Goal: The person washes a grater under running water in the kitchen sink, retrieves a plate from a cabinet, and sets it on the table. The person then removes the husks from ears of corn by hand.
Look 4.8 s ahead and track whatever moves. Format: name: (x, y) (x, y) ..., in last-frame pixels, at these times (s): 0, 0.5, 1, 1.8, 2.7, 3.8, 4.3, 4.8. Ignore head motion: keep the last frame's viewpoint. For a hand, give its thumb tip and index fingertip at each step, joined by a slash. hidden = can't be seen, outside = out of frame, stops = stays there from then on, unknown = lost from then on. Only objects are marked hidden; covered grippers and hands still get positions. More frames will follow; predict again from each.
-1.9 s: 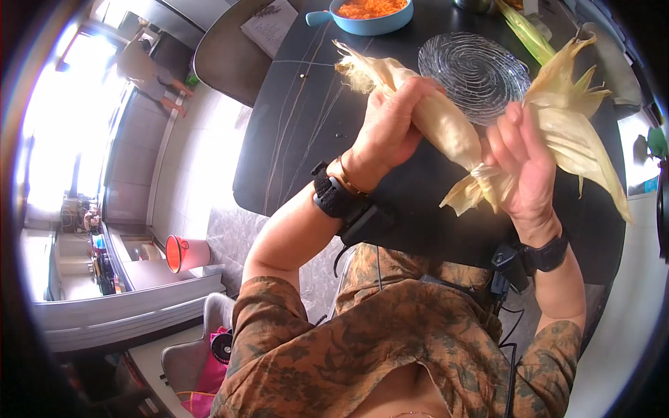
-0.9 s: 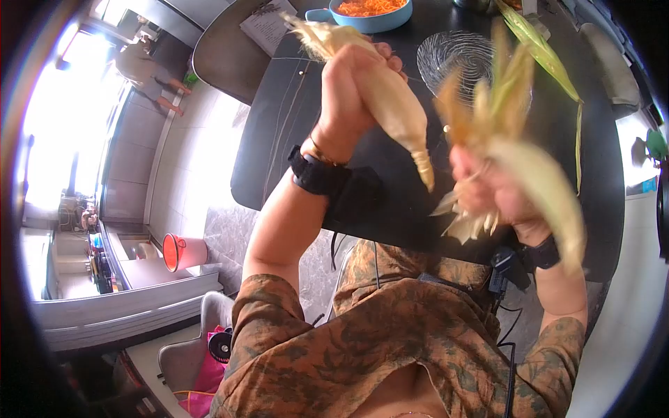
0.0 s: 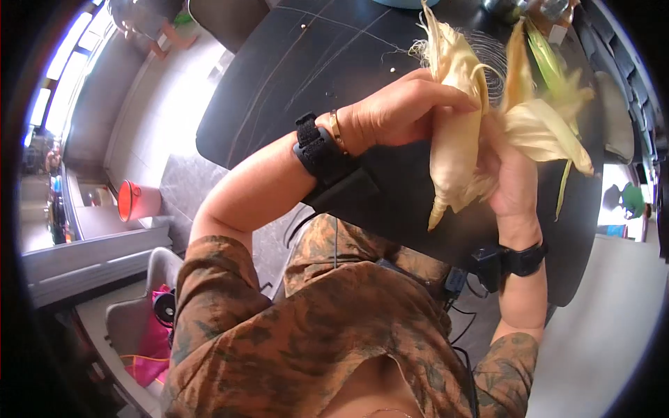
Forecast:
pale yellow ear of corn: (456, 120) (472, 137) (467, 140) (457, 142) (445, 104) (426, 81) (419, 82) (425, 95)
bunch of corn husks: (531, 125) (546, 115) (545, 116) (544, 118) (557, 138) (501, 145) (499, 206) (537, 124)
left hand: (469, 99)/(483, 102) (471, 87)/(488, 113) (480, 101)/(487, 128) (493, 159)/(475, 132) (453, 59)/(458, 79) (390, 11)/(419, 18) (393, 21)/(433, 48) (438, 40)/(455, 71)
right hand: (492, 117)/(487, 111) (508, 111)/(499, 100) (509, 111)/(501, 103) (510, 111)/(507, 111) (548, 118)/(533, 123) (470, 149)/(461, 138) (485, 197)/(461, 170) (495, 127)/(496, 114)

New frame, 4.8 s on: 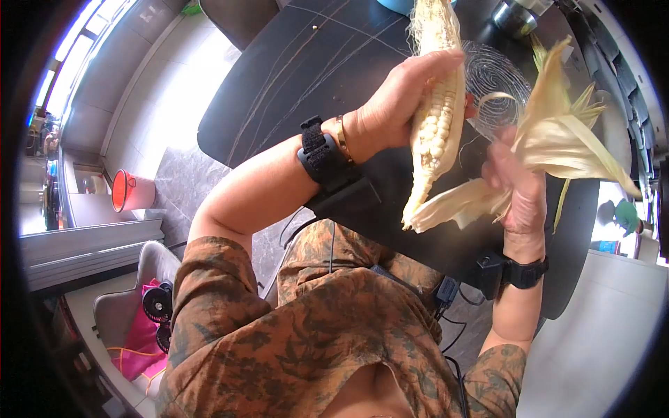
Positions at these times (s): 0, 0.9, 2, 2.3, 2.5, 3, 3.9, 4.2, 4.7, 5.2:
pale yellow ear of corn: (437, 104) (458, 140) (465, 138) (465, 132) (468, 136) (465, 125) (435, 83) (401, 55) (460, 119) (465, 139)
bunch of corn husks: (544, 141) (533, 134) (544, 140) (547, 142) (551, 142) (548, 140) (555, 165) (558, 166) (533, 136) (535, 134)
left hand: (455, 51)/(467, 83) (488, 121)/(478, 117) (492, 130)/(479, 119) (485, 118)/(481, 120) (492, 116)/(489, 126) (491, 109)/(479, 111) (419, 35)/(438, 52) (368, 11)/(401, 18) (485, 89)/(485, 101) (493, 121)/(484, 127)
right hand: (503, 141)/(504, 129) (496, 136)/(491, 131) (506, 139)/(503, 136) (509, 137)/(508, 131) (513, 139)/(510, 132) (521, 139)/(504, 127) (552, 138)/(533, 154) (555, 144)/(539, 165) (523, 130)/(502, 121) (508, 135)/(498, 127)

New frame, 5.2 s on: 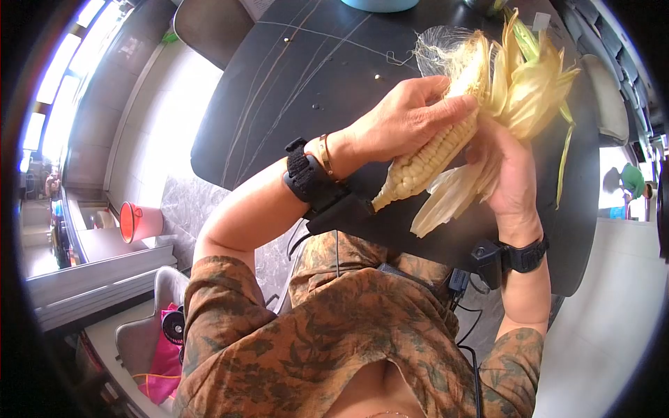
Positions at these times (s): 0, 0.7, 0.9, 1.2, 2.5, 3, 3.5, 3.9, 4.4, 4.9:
pale yellow ear of corn: (444, 127) (436, 124) (429, 111) (413, 99) (405, 88) (439, 151) (435, 130) (419, 104) (374, 59) (436, 135)
bunch of corn husks: (517, 110) (520, 111) (528, 123) (534, 125) (526, 123) (506, 110) (522, 120) (537, 129) (541, 131) (558, 135)
left hand: (468, 104)/(464, 112) (442, 86)/(455, 93) (427, 61)/(449, 76) (392, 43)/(428, 61) (394, 28)/(422, 51) (474, 112)/(470, 116) (458, 91)/(461, 102) (418, 44)/(439, 66) (339, 7)/(384, 21) (457, 81)/(469, 109)
right hand: (489, 116)/(478, 110) (495, 114)/(483, 101) (502, 114)/(478, 105) (526, 111)/(504, 128) (502, 111)/(489, 121) (483, 112)/(471, 101) (506, 107)/(488, 93) (525, 111)/(514, 131) (529, 114)/(524, 159) (541, 107)/(528, 89)

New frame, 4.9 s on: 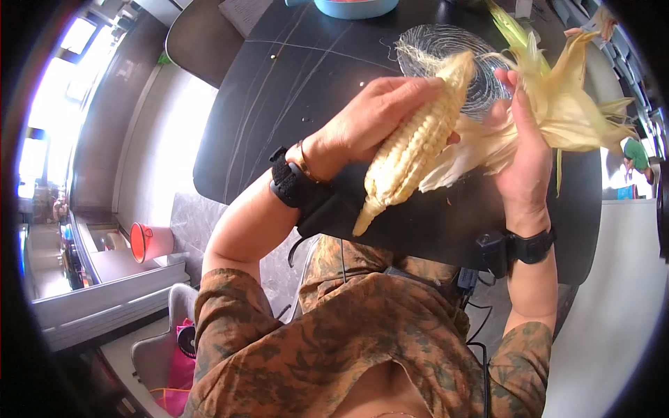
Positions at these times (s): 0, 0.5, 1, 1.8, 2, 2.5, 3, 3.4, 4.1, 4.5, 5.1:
pale yellow ear of corn: (418, 136) (429, 173) (438, 162) (439, 167) (444, 166) (438, 149) (434, 143) (403, 104) (395, 92) (390, 85) (408, 93)
bunch of corn husks: (544, 120) (515, 98) (533, 105) (536, 117) (542, 118) (533, 115) (532, 117) (524, 118) (496, 121) (478, 116) (474, 129)
left hand: (431, 80)/(450, 106) (456, 117)/(465, 138) (469, 190)/(458, 164) (463, 192)/(464, 165) (469, 192)/(471, 158) (466, 156)/(468, 129) (461, 130)/(467, 116) (406, 62)/(446, 93) (396, 45)/(430, 64) (375, 35)/(406, 52) (392, 42)/(409, 52)
right hand: (521, 94)/(508, 78) (484, 103)/(478, 95) (503, 104)/(485, 104) (507, 108)/(487, 108) (511, 101)/(489, 115) (514, 111)/(479, 104) (511, 110)/(475, 104) (503, 120)/(480, 113) (460, 143)/(457, 130) (451, 131)/(438, 123) (432, 152)/(417, 155)

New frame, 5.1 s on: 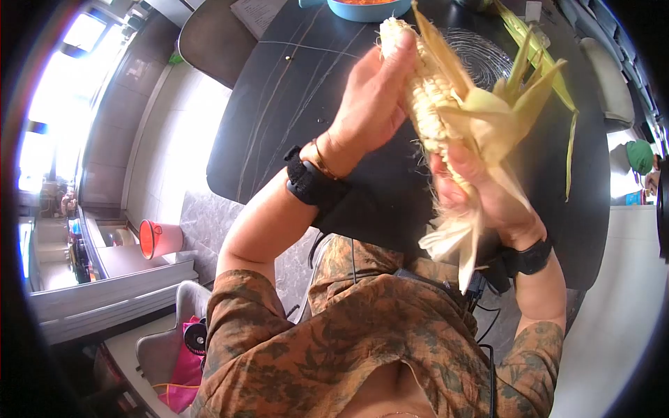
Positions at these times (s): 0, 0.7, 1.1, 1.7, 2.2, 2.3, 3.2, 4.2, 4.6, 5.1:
pale yellow ear of corn: (424, 94) (437, 103) (456, 84) (447, 95) (453, 97) (454, 105) (455, 110) (458, 81) (460, 89) (451, 91)
bunch of corn husks: (489, 131) (524, 140) (550, 139) (552, 118) (540, 117) (533, 112) (565, 125) (529, 112) (560, 121) (541, 110)
left hand: (408, 43)/(424, 53) (433, 145)/(430, 61) (474, 119)/(436, 88) (438, 62)/(464, 103) (446, 77)/(457, 98) (448, 76)/(458, 95) (457, 97)/(457, 94) (460, 110)/(442, 65) (459, 120)/(443, 72) (446, 86)/(420, 40)
right hand: (449, 154)/(433, 156) (502, 145)/(469, 166) (538, 125)/(484, 136) (523, 97)/(520, 101) (521, 92)/(511, 80) (505, 100)/(493, 85) (549, 89)/(541, 95) (493, 108)/(493, 95) (534, 97)/(534, 103) (503, 109)/(504, 97)

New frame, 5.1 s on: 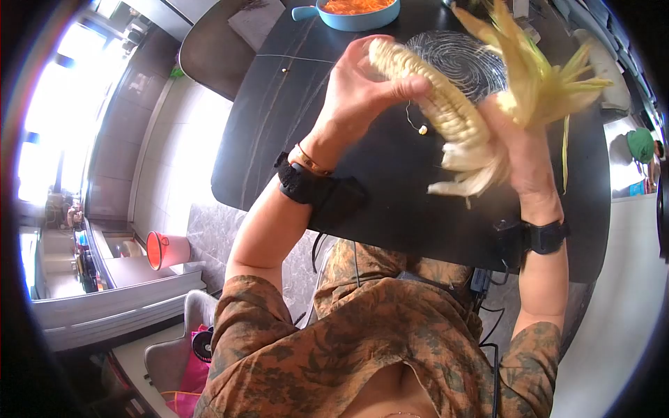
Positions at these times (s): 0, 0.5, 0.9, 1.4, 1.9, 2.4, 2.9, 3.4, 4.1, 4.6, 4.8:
pale yellow ear of corn: (434, 94) (438, 112) (433, 113) (443, 124) (443, 124) (440, 124) (404, 95) (370, 91) (441, 111) stops
bunch of corn husks: (523, 104) (494, 118) (502, 117) (507, 112) (522, 116) (524, 116) (534, 116) (561, 119) (610, 135) (623, 147) (623, 147)
green unhusked ear of corn: (518, 43) (518, 43) (518, 43) (518, 43) (518, 43) (518, 43) (518, 43) (518, 43) (518, 43) (551, 57) (551, 59)
left hand: (427, 90)/(403, 48) (432, 86)/(431, 81) (428, 83)/(432, 86) (452, 116)/(443, 96) (452, 117)/(441, 96) (439, 101)/(443, 99) (398, 64)/(405, 67) (375, 63)/(364, 68) (536, 67)/(517, 50) (549, 49)/(513, 37) (541, 49)/(519, 43)
right hand: (485, 107)/(487, 96) (459, 120)/(457, 93) (472, 112)/(467, 105) (478, 101)/(476, 86) (491, 101)/(493, 95) (491, 106)/(489, 104) (499, 103)/(494, 114) (553, 99)/(542, 107) (614, 118)/(609, 120) (631, 138)/(626, 140) (631, 137)/(626, 138)

